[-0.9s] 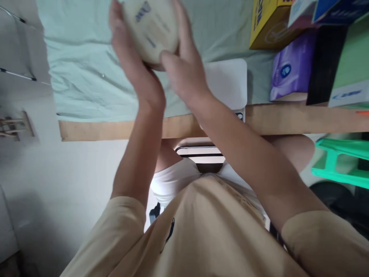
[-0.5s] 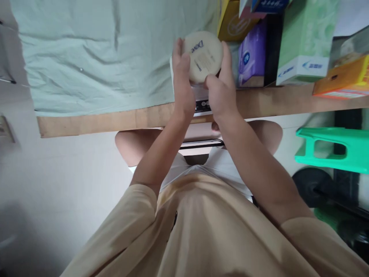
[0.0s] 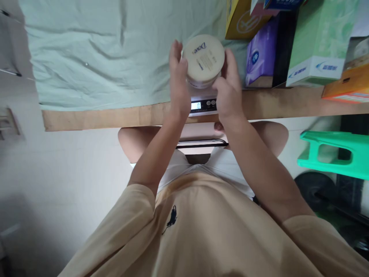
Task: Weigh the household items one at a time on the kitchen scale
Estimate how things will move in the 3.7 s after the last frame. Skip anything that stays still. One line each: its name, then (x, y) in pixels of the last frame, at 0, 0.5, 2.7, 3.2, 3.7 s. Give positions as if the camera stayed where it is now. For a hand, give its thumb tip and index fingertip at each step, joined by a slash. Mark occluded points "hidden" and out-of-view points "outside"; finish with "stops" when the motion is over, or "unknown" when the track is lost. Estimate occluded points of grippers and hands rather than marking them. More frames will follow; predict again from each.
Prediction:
cream Dove jar: (203, 61) (203, 59) (187, 61) (113, 93) (116, 97)
left hand: (179, 68)/(171, 46) (177, 96)/(165, 114) (184, 82)/(164, 54) unknown
right hand: (216, 82)/(224, 53) (234, 88)/(235, 104) (194, 87)/(195, 46) (124, 108)/(124, 81) (131, 118)/(130, 84)

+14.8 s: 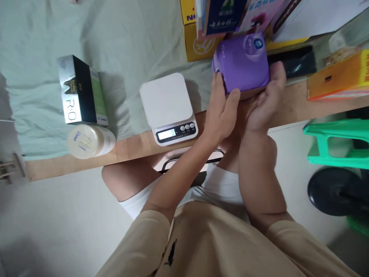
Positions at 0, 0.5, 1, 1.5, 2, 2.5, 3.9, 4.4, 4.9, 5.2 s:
purple tissue pack: (242, 65) (235, 80) (168, 91) (163, 90) (163, 90) (163, 90) (103, 90) (76, 91) (113, 92) (101, 96)
left hand: (240, 90)/(222, 69) (237, 119)/(210, 85) (157, 140)/(143, 105) (120, 133)/(133, 132) (139, 132)/(139, 149) (135, 134)/(139, 149) (91, 132)/(75, 108) unknown
right hand: (270, 83)/(270, 65) (270, 116)/(260, 91) (191, 135)/(182, 101) (213, 114)/(204, 108) (202, 113)/(204, 124) (200, 112)/(203, 124) (102, 126)/(109, 87) (75, 127)/(80, 87) (107, 115)/(112, 91) (100, 111)/(111, 97)

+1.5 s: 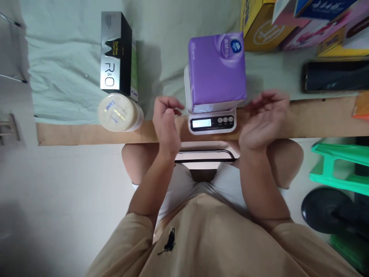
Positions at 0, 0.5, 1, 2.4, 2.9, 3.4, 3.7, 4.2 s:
purple tissue pack: (217, 72) (217, 72) (217, 72) (155, 58) (127, 51) (155, 65) (146, 65) (147, 69)
left hand: (173, 107)/(177, 111) (183, 112)/(170, 131) (181, 113)/(171, 132) (144, 99)/(126, 70) unknown
right hand: (273, 107)/(258, 100) (253, 105)/(248, 118) (254, 104)/(246, 117) (162, 94)/(173, 53) (131, 89)/(143, 45) (154, 86)/(161, 61) (148, 80)/(156, 68) (222, 111)/(234, 130)

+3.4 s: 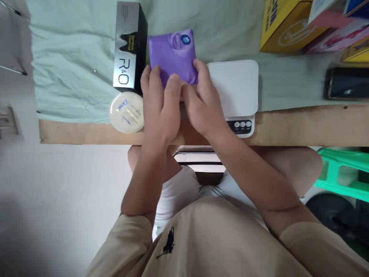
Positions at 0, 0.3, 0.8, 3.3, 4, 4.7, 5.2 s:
purple tissue pack: (172, 60) (165, 60) (166, 64) stops
blue Yunnan Baiyao toothpaste box: (359, 6) (359, 6) (359, 6) (265, 59) (246, 77) (239, 78) (239, 78)
left hand: (162, 86)/(157, 62) (174, 88)/(169, 52) (213, 123)/(191, 137) (247, 178)/(251, 102) (225, 157)/(227, 118) (204, 117)/(187, 133) (203, 119)/(192, 131)
right hand: (176, 83)/(183, 56) (169, 76)/(176, 64) (252, 114)/(262, 136) (262, 164)/(299, 98) (260, 149)/(273, 108) (276, 114)/(272, 130) (284, 115)/(270, 125)

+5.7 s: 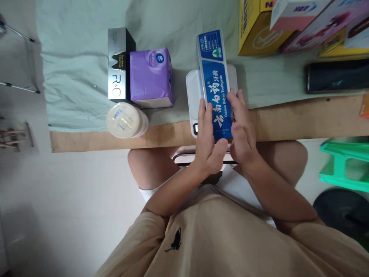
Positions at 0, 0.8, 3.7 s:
blue Yunnan Baiyao toothpaste box: (215, 85) (91, 49) (107, 45)
pink and white carton: (298, 15) (298, 15) (245, 40)
left hand: (222, 146)/(211, 103) (28, 99)/(76, 74) (238, 132)/(229, 65)
right hand: (233, 127)/(226, 93) (98, 93)/(95, 61) (224, 140)/(260, 70)

